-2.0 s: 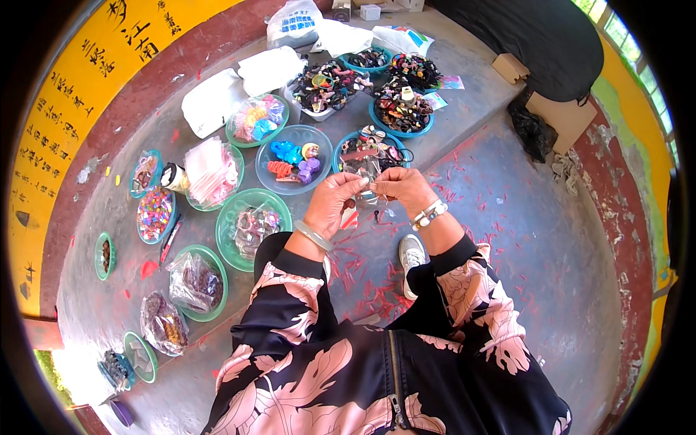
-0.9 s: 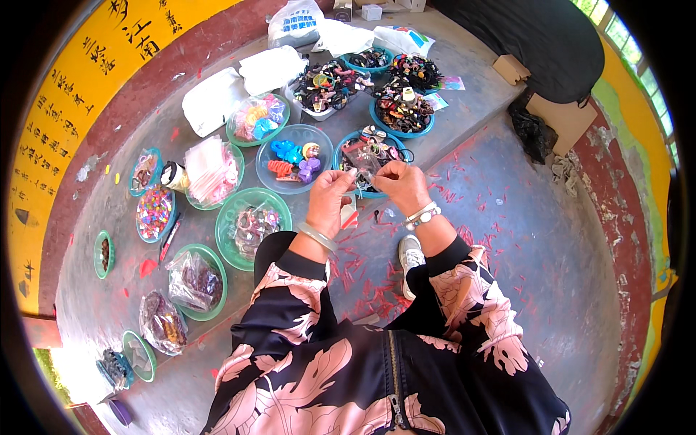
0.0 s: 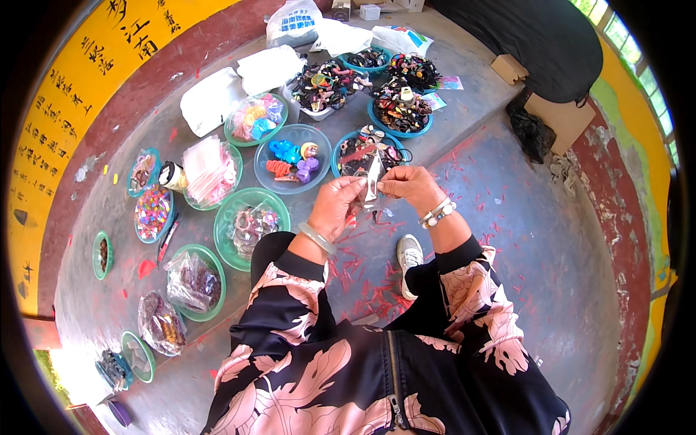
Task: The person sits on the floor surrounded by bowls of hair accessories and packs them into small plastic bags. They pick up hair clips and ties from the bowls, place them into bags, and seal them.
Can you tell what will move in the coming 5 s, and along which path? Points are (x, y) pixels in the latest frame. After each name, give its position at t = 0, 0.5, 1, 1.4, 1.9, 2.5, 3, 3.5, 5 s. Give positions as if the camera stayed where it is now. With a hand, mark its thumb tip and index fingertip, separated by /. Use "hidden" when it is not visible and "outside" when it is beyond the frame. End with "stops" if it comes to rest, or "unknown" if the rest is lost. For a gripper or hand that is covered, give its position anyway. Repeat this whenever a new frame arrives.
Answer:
small clear plastic bag with red strip: (371, 178) (369, 171) (368, 172) (364, 172) (375, 186) (377, 187) (363, 181) (354, 179) (337, 165)
left hand: (361, 181)/(367, 183) (365, 185)/(366, 184) (365, 187)/(368, 183) (363, 185)/(364, 182) (373, 194)/(374, 193) (372, 196)/(375, 189) (366, 188)/(370, 184) (345, 180)/(350, 184) (324, 156)/(331, 159)
right hand: (380, 185)/(381, 185) (376, 191)/(378, 191) (374, 192)/(378, 191) (384, 178)/(387, 169) (381, 189)/(381, 183) (381, 196)/(378, 192) (375, 201)/(366, 176) (359, 207)/(342, 172) (395, 150)/(395, 148)

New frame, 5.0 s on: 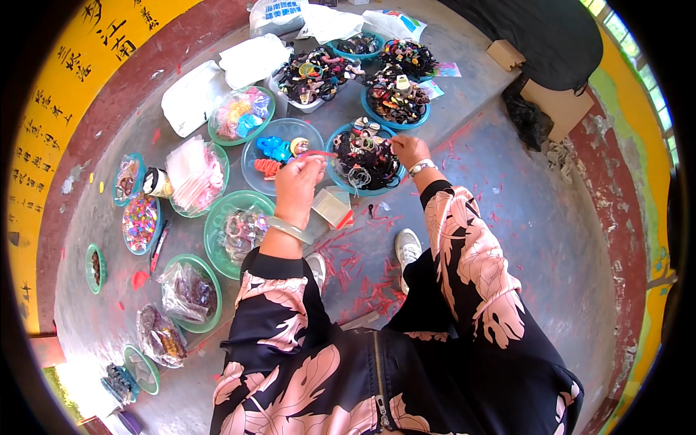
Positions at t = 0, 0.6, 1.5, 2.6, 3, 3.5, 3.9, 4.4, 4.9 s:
small clear plastic bag with red strip: (335, 166) (339, 166) (341, 165) (350, 171) (353, 173) (359, 176) (356, 175) (356, 177) (347, 177)
dark brown hair ties with charms: hidden hidden (411, 96) (388, 146) (390, 154) (376, 158) (375, 162) (379, 161) (370, 156)
left hand: (319, 158)/(327, 159) (322, 158)/(329, 160) (326, 159)/(332, 159) (330, 160)/(340, 158) (335, 161)/(346, 160) (351, 170)/(363, 170) (347, 169)/(360, 167) (345, 168)/(357, 168) (354, 177)/(356, 183)
right hand: (394, 143)/(394, 140) (395, 146)/(393, 145) (419, 99)/(417, 96) (397, 136)/(380, 131) (389, 148)/(385, 145) (375, 156)/(372, 148) (373, 162)/(369, 151) (374, 165)/(370, 161) (374, 163)/(370, 161)

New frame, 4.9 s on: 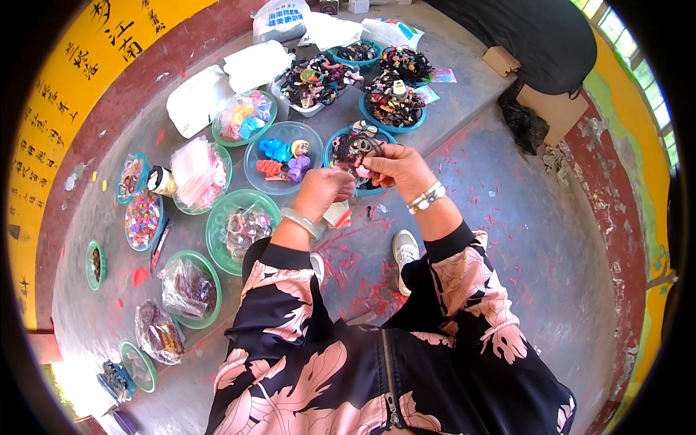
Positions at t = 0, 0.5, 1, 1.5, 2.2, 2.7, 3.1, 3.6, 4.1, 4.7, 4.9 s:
small clear plastic bag with red strip: (344, 174) (351, 182) (352, 183) (352, 181) (358, 179) (359, 176) stops
dark brown hair ties with charms: (364, 153) (358, 171) (354, 172) (351, 169) (350, 165) (349, 164) (351, 163) (367, 165) hidden hidden hidden
left hand: (350, 174)/(352, 180) (362, 181)/(360, 185) (361, 174)/(362, 179) (357, 172)/(363, 176) (357, 175)/(365, 174) (355, 172)/(364, 174) (352, 169)/(360, 168) (353, 170)/(362, 168) (352, 168)/(360, 167) (360, 172)/(369, 173) (360, 170)/(369, 171)
right hand: (368, 159)/(365, 158) (362, 169)/(358, 162) (368, 177)/(365, 162) (363, 174)/(364, 160) (369, 166)/(370, 154) (365, 165)/(364, 157) (366, 169)/(371, 156) (369, 166)/(369, 157) (367, 172)/(368, 167) stops

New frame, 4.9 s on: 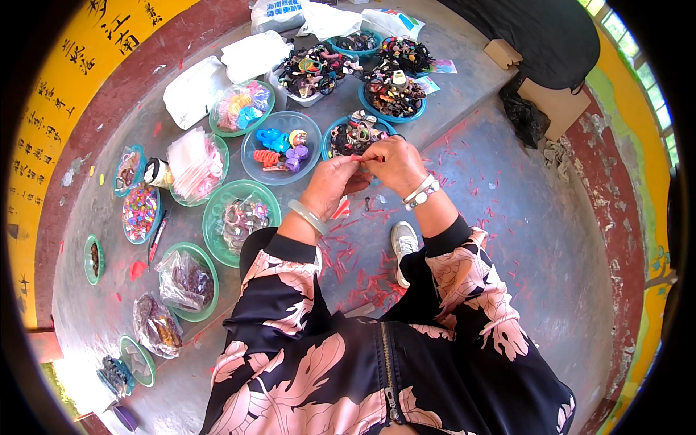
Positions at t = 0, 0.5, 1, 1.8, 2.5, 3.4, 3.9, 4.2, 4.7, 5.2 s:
small clear plastic bag with red strip: (358, 162) (362, 161) (362, 162) (361, 162) (360, 166) (363, 175) stops
dark brown hair ties with charms: hidden hidden (375, 155) (373, 156) (375, 159) (369, 180) (369, 182) (366, 178) (365, 163) (366, 167)
left hand: (357, 160)/(366, 161) (362, 163)/(371, 158) (358, 161)/(362, 149) (366, 168)/(369, 157) (354, 156)/(364, 158) (357, 158)/(367, 163) (356, 157)/(367, 167) (354, 156)/(367, 163) (345, 151)/(360, 156) (353, 153)/(364, 157)
right hand: (369, 165)/(367, 160) (368, 161)/(366, 157) (385, 137)/(382, 148) (385, 145)/(379, 135) (379, 150)/(377, 143) (373, 168)/(369, 166) (373, 174)/(370, 174) (373, 169)/(363, 160) (370, 162)/(369, 128) (365, 170)/(370, 135)

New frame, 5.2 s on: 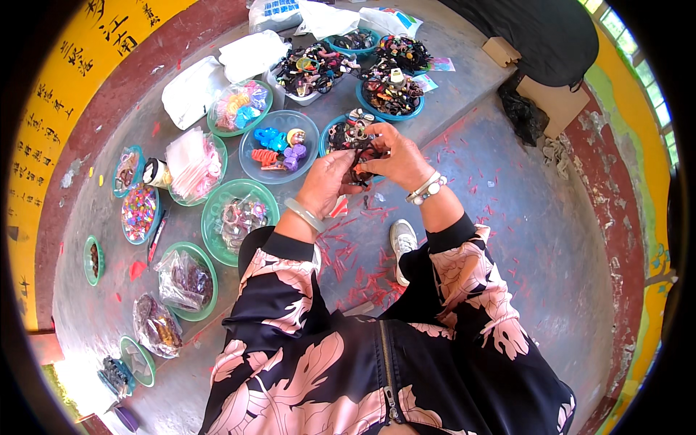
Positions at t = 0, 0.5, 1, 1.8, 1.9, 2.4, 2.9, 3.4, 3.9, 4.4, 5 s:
small clear plastic bag with red strip: (359, 173) (361, 172) (363, 172) (362, 176) (362, 176) (365, 176) (370, 174) (369, 168) (370, 168) (373, 173) (374, 172)
dark brown hair ties with charms: (364, 164) (365, 164) (368, 163) (365, 167) (365, 167) (369, 168) (374, 166) (370, 160) (371, 162) (374, 175) (375, 175)
left hand: (351, 151)/(362, 155) (351, 152)/(365, 157) (351, 153)/(363, 157) (357, 170)/(364, 157) (357, 172)/(365, 158) (357, 166)/(365, 155) (370, 177)/(375, 169) (364, 166)/(375, 165) (362, 163)/(373, 161) (372, 168)/(383, 163) (370, 168)/(382, 163)
right hand: (362, 168)/(368, 133) (362, 173)/(363, 145) (364, 168)/(361, 148) (362, 171)/(360, 152) (362, 171)/(361, 155) (364, 169)/(370, 162) (370, 160)/(373, 160) (380, 148)/(375, 138) (383, 145)/(381, 140) (380, 159)/(375, 154) (383, 158)/(382, 154)

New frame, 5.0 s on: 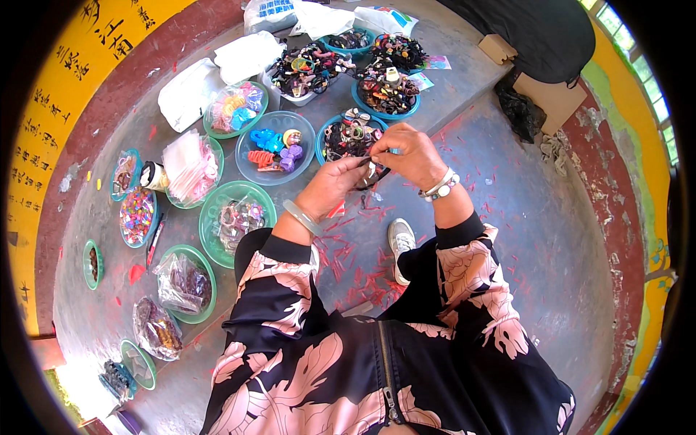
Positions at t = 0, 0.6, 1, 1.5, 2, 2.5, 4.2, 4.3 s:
small clear plastic bag with red strip: (370, 172) (369, 168) (368, 171) (356, 165) (361, 168) (358, 153) (360, 153) (355, 166)
dark brown hair ties with charms: (371, 175) (369, 172) (368, 176) (355, 174) (359, 179) (358, 167) (365, 167) (359, 179)
left hand: (366, 168)/(378, 163) (362, 162)/(374, 157) (365, 165)/(376, 158) (348, 155)/(360, 152) (356, 156)/(369, 157) (346, 146)/(360, 144) (344, 157)/(351, 149) (336, 165)/(343, 159)
right hand: (379, 157)/(377, 154) (380, 155)/(379, 148) (378, 162)/(375, 156) (377, 160)/(371, 149) (377, 165)/(375, 159) (366, 152)/(363, 134) (369, 150)/(366, 148) (365, 156)/(361, 156)

